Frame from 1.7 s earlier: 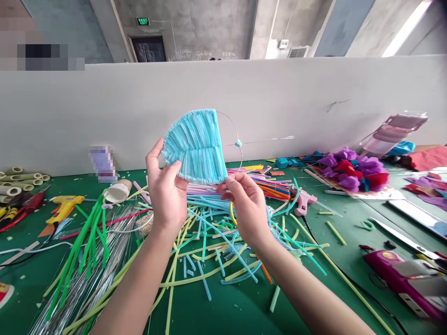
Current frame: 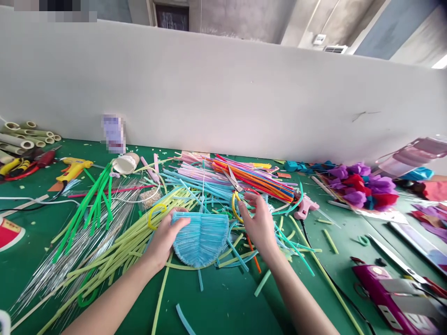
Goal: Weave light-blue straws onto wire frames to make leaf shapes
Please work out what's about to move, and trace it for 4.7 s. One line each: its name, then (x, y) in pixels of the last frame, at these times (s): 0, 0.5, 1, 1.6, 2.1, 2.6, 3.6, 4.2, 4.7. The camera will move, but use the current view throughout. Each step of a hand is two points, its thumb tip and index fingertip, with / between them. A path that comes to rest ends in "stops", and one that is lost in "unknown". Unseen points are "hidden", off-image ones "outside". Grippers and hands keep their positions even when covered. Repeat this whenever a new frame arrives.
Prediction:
light-blue woven leaf on wire frame: (200, 237) (189, 252) (187, 234) (180, 229) stops
scissors with red and yellow handles: (240, 194) (239, 193) (276, 191) (205, 231) (223, 247) (226, 243) (230, 243) (224, 248) (227, 245)
left hand: (190, 216)/(187, 212) (189, 215)/(192, 208) (178, 205)/(177, 198) (193, 221)/(193, 227) (212, 237)/(202, 247) (211, 232)/(203, 244) (210, 235)/(208, 239) (213, 235)/(203, 258) (213, 233)/(206, 254)
right hand: (239, 201)/(242, 197) (240, 206)/(249, 191) (271, 191)/(264, 191) (222, 264)/(205, 240) (223, 213)/(213, 231) (231, 208)/(223, 225) (233, 206)/(225, 224) (227, 210)/(225, 220) (229, 207)/(228, 218)

